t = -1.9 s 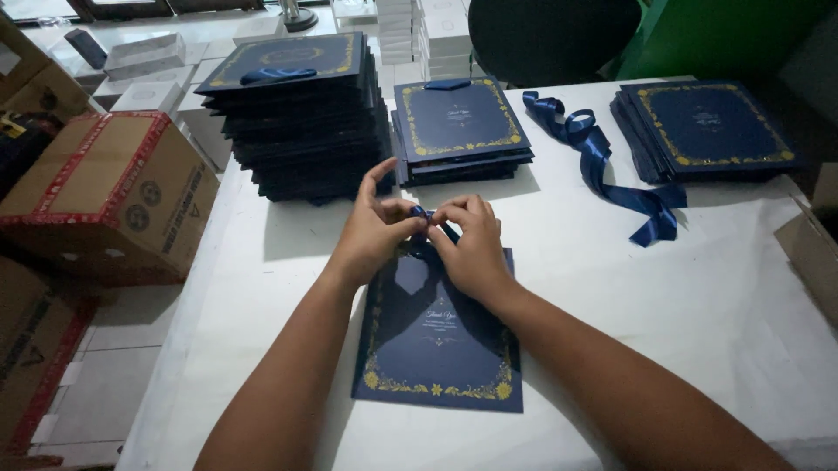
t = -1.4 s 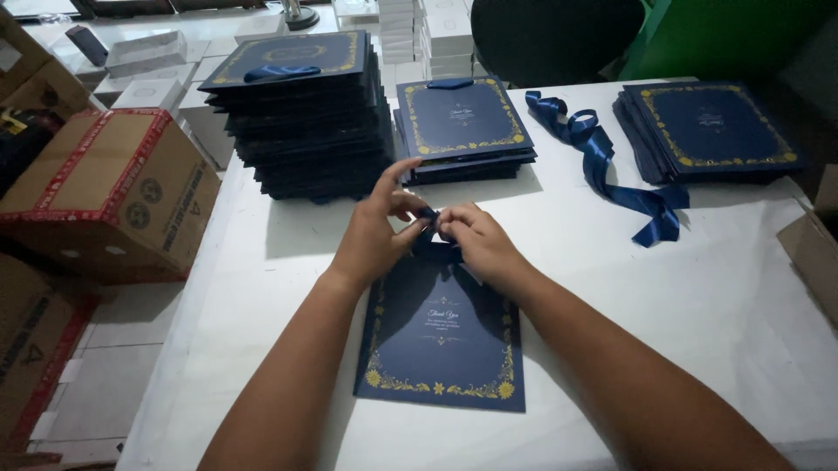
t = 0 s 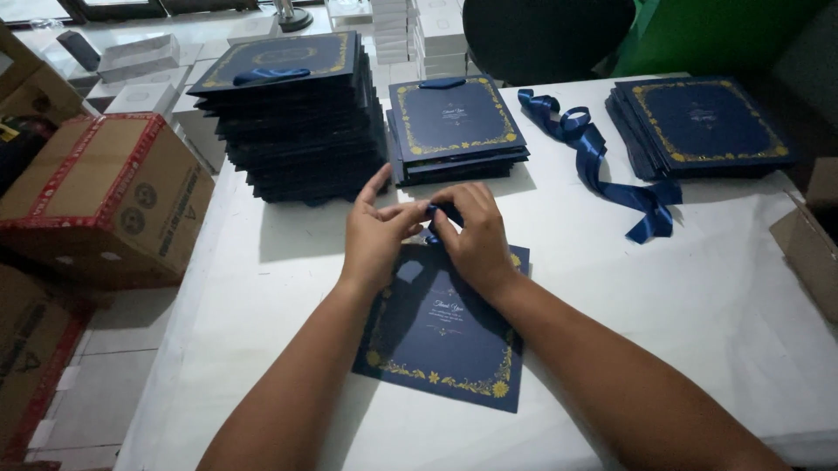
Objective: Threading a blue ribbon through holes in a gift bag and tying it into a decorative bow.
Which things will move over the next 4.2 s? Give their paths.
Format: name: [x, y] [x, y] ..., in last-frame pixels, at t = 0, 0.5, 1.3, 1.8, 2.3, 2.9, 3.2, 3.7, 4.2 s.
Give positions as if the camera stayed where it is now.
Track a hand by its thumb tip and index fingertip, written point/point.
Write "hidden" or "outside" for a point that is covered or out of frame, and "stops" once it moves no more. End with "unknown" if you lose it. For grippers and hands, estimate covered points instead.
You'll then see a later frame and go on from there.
left hand: [427, 207]/[389, 167] [442, 214]/[437, 194] [425, 232]/[426, 220] [418, 221]/[423, 217] [413, 197]/[422, 197] [440, 235]/[445, 176] [454, 232]/[454, 220] [440, 221]/[446, 220] [444, 223]/[453, 224]
right hand: [438, 209]/[432, 204] [447, 207]/[442, 202] [434, 224]/[436, 219] [429, 224]/[426, 214] [433, 222]/[437, 197] [440, 222]/[439, 210] [436, 217]/[437, 204] [434, 211]/[437, 190] [450, 193]/[445, 194]

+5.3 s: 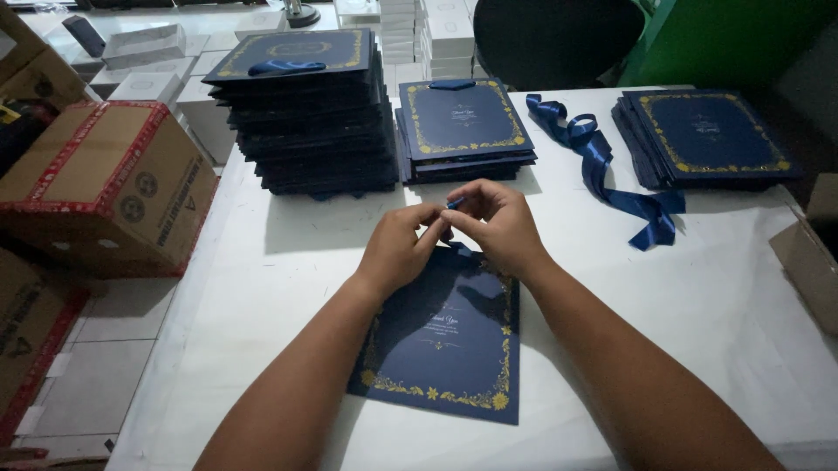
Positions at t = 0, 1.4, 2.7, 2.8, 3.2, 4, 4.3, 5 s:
navy gift bag with gold border: [439, 332] [439, 333] [439, 332] [439, 333] [438, 332] [438, 332] [444, 326] [533, 414]
blue satin ribbon: [452, 233] [451, 235] [450, 241] [450, 241] [450, 244] [447, 247] [456, 236] [497, 362]
left hand: [451, 219]/[457, 214] [457, 215]/[457, 205] [445, 222]/[447, 218] [446, 223]/[446, 220] [451, 227]/[447, 224] [449, 230]/[447, 226] [458, 225]/[451, 193] [446, 466]/[458, 433]
right hand: [438, 217]/[443, 202] [468, 191]/[459, 196] [457, 209]/[459, 204] [459, 209]/[461, 205] [464, 210]/[465, 212] [466, 228]/[466, 223] [472, 191]/[473, 188] [558, 371]/[550, 354]

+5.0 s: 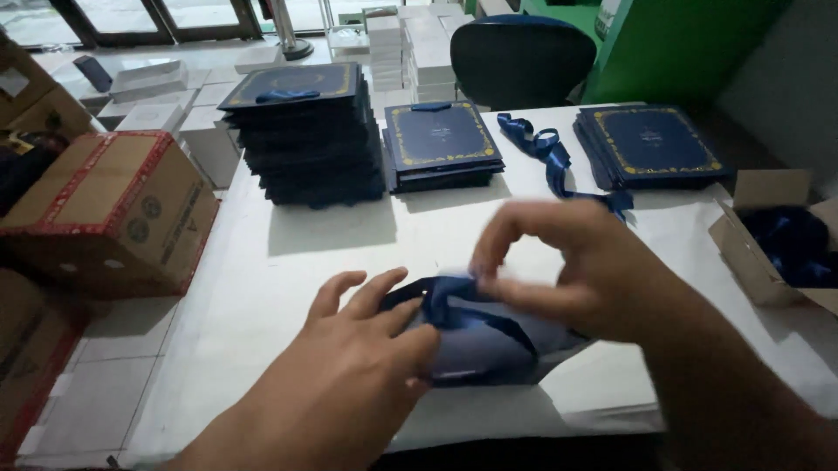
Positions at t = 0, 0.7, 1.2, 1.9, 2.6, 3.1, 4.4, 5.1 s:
navy gift bag with gold border: [478, 334] [465, 345] [459, 346] [482, 334] [487, 317] [467, 321] stops
blue satin ribbon: [452, 298] [469, 347] [460, 398] hidden hidden hidden hidden hidden
blue satin ribbon: [558, 177] [558, 177] [558, 177] [558, 177] [559, 172] [591, 163] [563, 247] [579, 268]
left hand: [419, 387]/[427, 361] [430, 411]/[436, 397] [430, 412]/[438, 403] [419, 293]/[417, 260] [501, 301]/[466, 239] [464, 327]/[479, 264] [439, 276]/[426, 276] [438, 256]/[432, 232]
right hand: [488, 290]/[484, 281] [477, 459]/[472, 387] outside/[439, 417] [543, 363]/[540, 383] [552, 194]/[567, 196] [613, 138]/[606, 153] [437, 266]/[421, 229] [459, 256]/[453, 250]

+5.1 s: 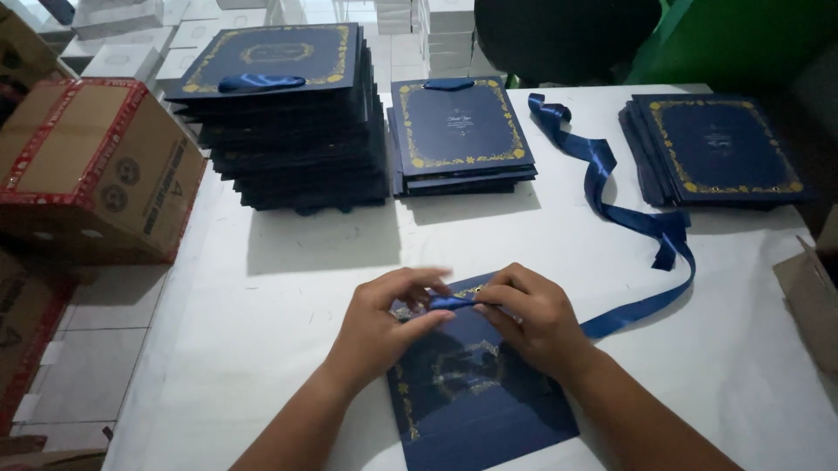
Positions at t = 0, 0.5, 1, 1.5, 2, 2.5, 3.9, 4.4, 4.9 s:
blue satin ribbon: [622, 318] [622, 326] [622, 324] [627, 332] [629, 332] [628, 331] [639, 335] [669, 327] [667, 339]
left hand: [454, 316]/[448, 280] [460, 315]/[459, 306] [455, 316]/[460, 305] [456, 313]/[461, 305] [457, 314]/[463, 304] [451, 315]/[457, 314] [461, 316]/[462, 320] [474, 281]/[475, 268] [472, 303]/[470, 286]
right hand: [479, 303]/[472, 295] [461, 327]/[458, 291] [471, 316]/[463, 309] [471, 319]/[464, 312] [470, 320]/[463, 308] [469, 323]/[465, 314] [465, 323]/[466, 314] [518, 270]/[518, 269] [488, 300]/[491, 304]

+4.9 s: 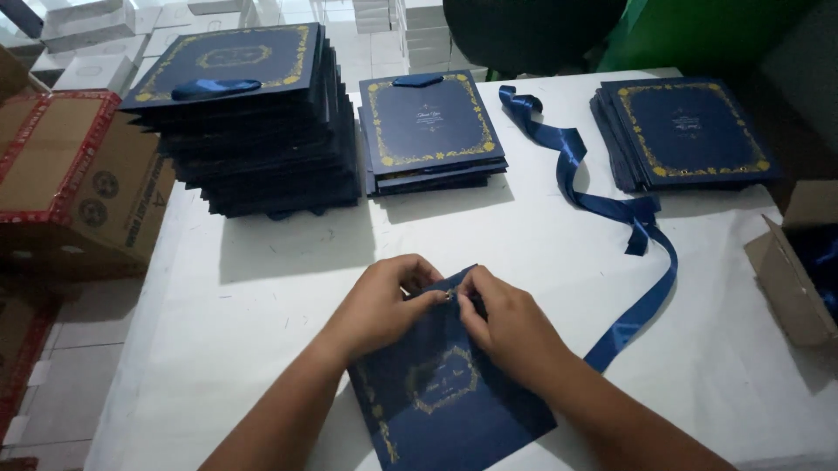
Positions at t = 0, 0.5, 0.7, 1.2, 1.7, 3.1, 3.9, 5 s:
navy gift bag with gold border: [449, 379] [441, 390] [442, 392] [446, 396] [455, 396] [428, 409] stops
blue satin ribbon: [628, 327] [616, 336] [614, 335] [616, 336] [466, 322] [359, 244] [414, 295] [425, 309]
left hand: [442, 301]/[440, 284] [417, 302]/[437, 302] [429, 315]/[437, 306] [435, 307]/[437, 304] [384, 252]/[382, 226] [386, 258]/[366, 221] [436, 278]/[432, 275] [395, 272]/[401, 260]
right hand: [458, 297]/[462, 300] [450, 317]/[453, 316] [448, 320]/[451, 321] [435, 328]/[437, 276] [448, 342]/[447, 286] [382, 289]/[374, 248] [410, 288]/[404, 243] [415, 268]/[412, 267]

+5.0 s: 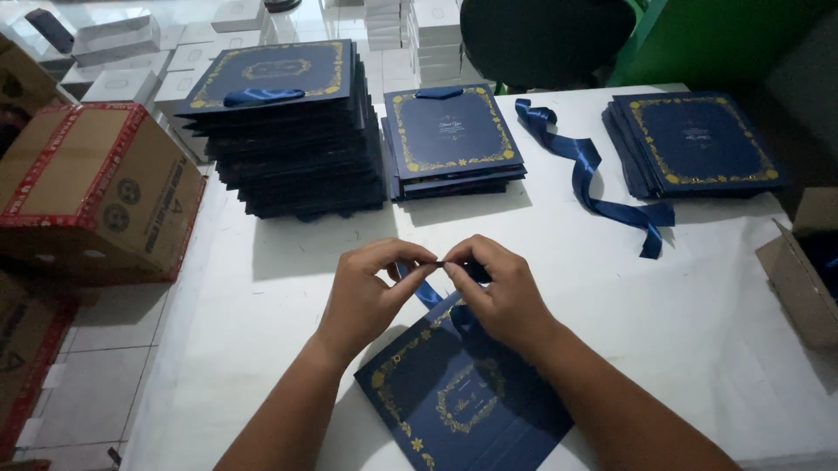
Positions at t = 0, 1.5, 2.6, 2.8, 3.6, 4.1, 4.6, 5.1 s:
navy gift bag with gold border: [465, 392] [465, 392] [450, 387] [450, 388] [445, 387] [463, 407] [476, 401] [452, 408]
blue satin ribbon: [458, 301] [460, 310] [492, 312] [491, 313] [489, 306] [397, 342] [431, 334] [433, 326]
left hand: [431, 265]/[437, 254] [393, 332]/[397, 326] [388, 336]/[401, 341] [394, 358]/[395, 349] [390, 344]/[387, 343] [323, 263]/[321, 240] [399, 328]/[369, 338] [382, 293]/[375, 301]
right hand: [448, 263]/[444, 262] [441, 269]/[444, 274] [413, 360]/[416, 358] [411, 363]/[417, 366] [393, 357]/[391, 326] [382, 400]/[414, 349] [430, 295]/[454, 294] [445, 300]/[466, 298]

